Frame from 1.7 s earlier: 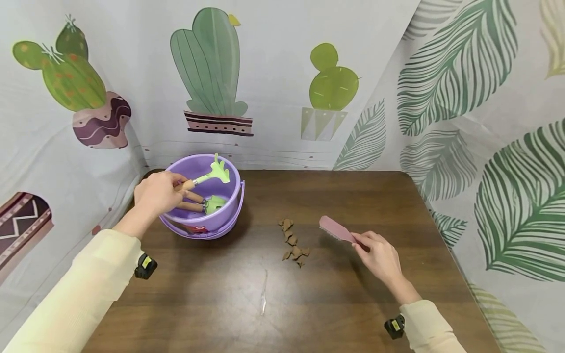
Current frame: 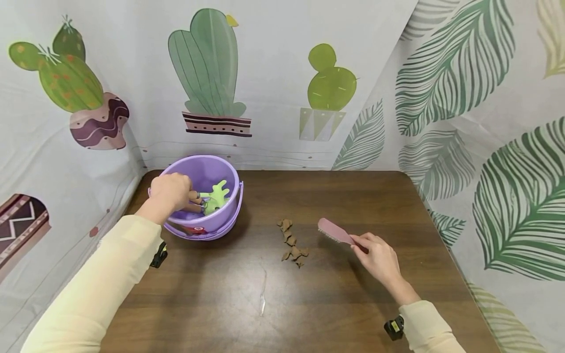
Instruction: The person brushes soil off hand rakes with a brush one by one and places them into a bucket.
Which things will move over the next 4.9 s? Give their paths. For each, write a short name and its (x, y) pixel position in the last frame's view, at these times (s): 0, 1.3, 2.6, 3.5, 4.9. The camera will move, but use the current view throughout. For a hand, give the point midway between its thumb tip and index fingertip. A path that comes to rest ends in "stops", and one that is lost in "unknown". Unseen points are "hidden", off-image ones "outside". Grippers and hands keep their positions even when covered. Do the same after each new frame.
green hand rake with wooden handle: (205, 195) (205, 205) (211, 206) hidden hidden
pink brush with white bristles: (341, 235) (342, 235) (346, 230) (353, 229) (357, 231)
left hand: (194, 200) (200, 203) (210, 197) (219, 205) (219, 206)

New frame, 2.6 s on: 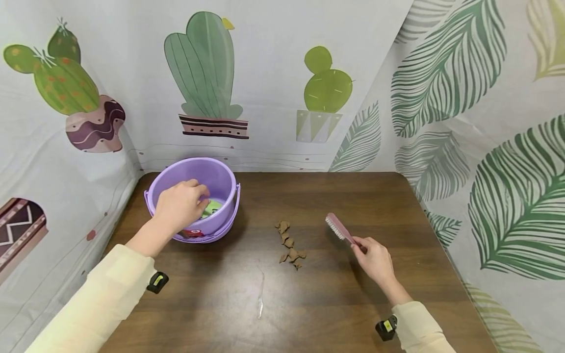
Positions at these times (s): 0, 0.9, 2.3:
left hand: (207, 199) (215, 207) (216, 208)

